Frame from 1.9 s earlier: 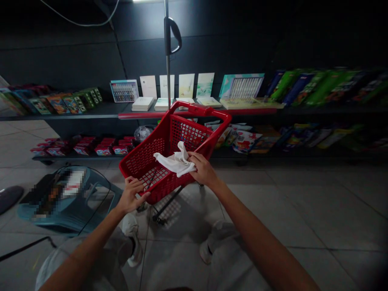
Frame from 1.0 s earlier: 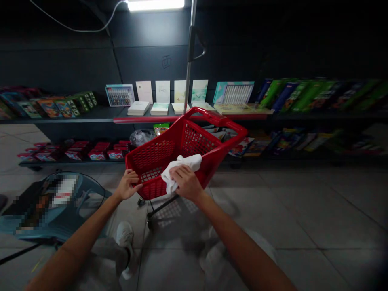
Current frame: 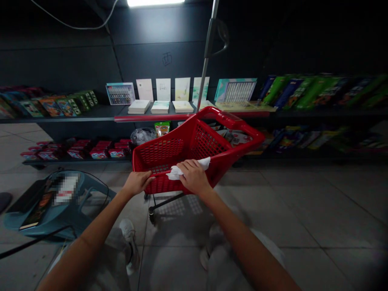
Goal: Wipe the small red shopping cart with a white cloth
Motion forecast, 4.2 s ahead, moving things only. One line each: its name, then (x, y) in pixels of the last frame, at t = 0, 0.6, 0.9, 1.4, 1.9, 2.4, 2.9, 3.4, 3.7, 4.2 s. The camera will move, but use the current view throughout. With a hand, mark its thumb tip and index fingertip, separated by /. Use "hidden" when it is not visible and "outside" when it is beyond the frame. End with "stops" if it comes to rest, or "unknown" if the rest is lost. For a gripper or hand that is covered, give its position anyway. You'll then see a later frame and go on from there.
small red shopping cart: (189, 154) (190, 151) (192, 150) (193, 150) (194, 150) (195, 151) (195, 151) (198, 155) (197, 153) (192, 149)
white cloth: (187, 168) (196, 163) (178, 166) (212, 152) (171, 163) (168, 162) (191, 157) (200, 160) (165, 166) (184, 157)
left hand: (153, 178)/(148, 181) (154, 173)/(148, 176) (155, 170)/(151, 173) (156, 164)/(154, 166) (154, 169)/(156, 165) (154, 170)/(157, 161) (156, 170)/(153, 169) (152, 170)/(150, 171) (151, 171)/(153, 171) (153, 168)/(151, 167)
right hand: (181, 174)/(177, 167) (185, 167)/(182, 161) (170, 171)/(166, 163) (203, 157)/(201, 151) (162, 165)/(162, 163) (162, 160)/(166, 163) (190, 154)/(195, 158) (191, 156)/(197, 162) (155, 172)/(156, 165) (186, 165)/(177, 156)

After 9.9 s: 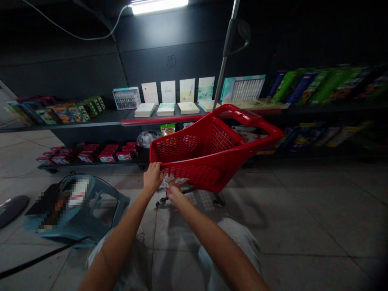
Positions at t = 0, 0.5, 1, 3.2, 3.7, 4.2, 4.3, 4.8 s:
white cloth: hidden (201, 174) (227, 164) hidden (198, 178) (204, 170) (206, 169) (204, 163)

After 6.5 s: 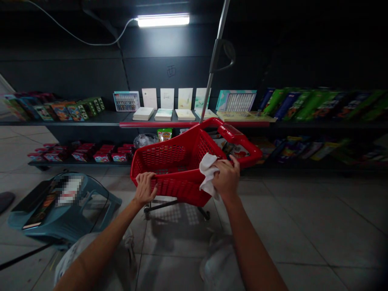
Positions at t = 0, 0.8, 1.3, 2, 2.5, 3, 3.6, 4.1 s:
small red shopping cart: (189, 163) (182, 166) (173, 165) (170, 163) (167, 164) (165, 163) (159, 164) (154, 166)
white cloth: (209, 172) (199, 175) (177, 173) (168, 175) (175, 168) (176, 171) (175, 185) (176, 185)
left hand: (156, 184)/(155, 175) (147, 175)/(144, 164) (165, 185)/(162, 167) (173, 189)/(175, 172) (169, 179)/(168, 163) (166, 177)/(165, 164) (150, 173)/(151, 168) (136, 171)/(139, 170)
right hand: (217, 171)/(209, 166) (207, 171)/(202, 169) (186, 172)/(183, 171) (177, 163)/(177, 161) (184, 169)/(173, 157) (183, 177)/(177, 168) (184, 194)/(169, 180) (186, 187)/(179, 184)

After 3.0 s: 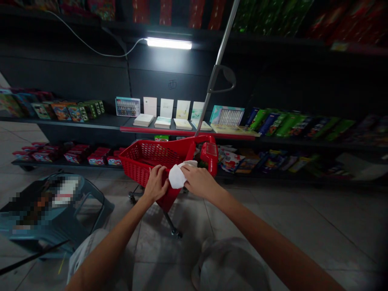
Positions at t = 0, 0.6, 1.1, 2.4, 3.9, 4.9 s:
small red shopping cart: (167, 167) (161, 168) (157, 169) (158, 170) (152, 168) (156, 169)
white cloth: (179, 175) (179, 186) (180, 186) (189, 159) (194, 149) (162, 161)
left hand: (168, 180)/(167, 168) (153, 176)/(154, 171) (140, 173)/(143, 173) (164, 188)/(170, 180) (140, 185)/(144, 190) (143, 187)/(148, 188)
right hand: (185, 180)/(179, 172) (187, 194)/(174, 182) (189, 188)/(183, 185) (192, 161)/(187, 154) (199, 152)/(197, 150) (169, 164)/(164, 162)

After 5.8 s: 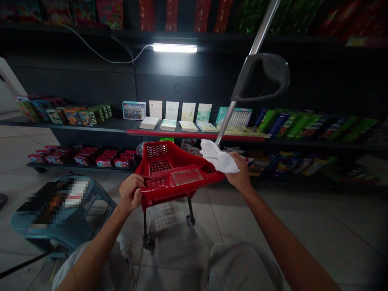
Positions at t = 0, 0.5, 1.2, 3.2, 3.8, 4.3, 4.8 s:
small red shopping cart: (170, 174) (171, 175) (162, 176) (178, 173) (188, 171) (188, 173) (184, 173)
white cloth: (218, 158) (222, 164) (207, 173) (181, 173) (174, 171) (173, 145) hidden
left hand: (139, 190)/(143, 192) (130, 182)/(137, 184) (207, 190)/(198, 183) (148, 167)/(153, 172) (157, 169)/(160, 165) (155, 170)/(157, 160) (155, 171)/(156, 165)
right hand: (220, 165)/(222, 159) (223, 169)/(225, 165) (210, 179)/(207, 173) (176, 171)/(181, 163) (171, 173)/(171, 167) (174, 143)/(173, 139) unknown

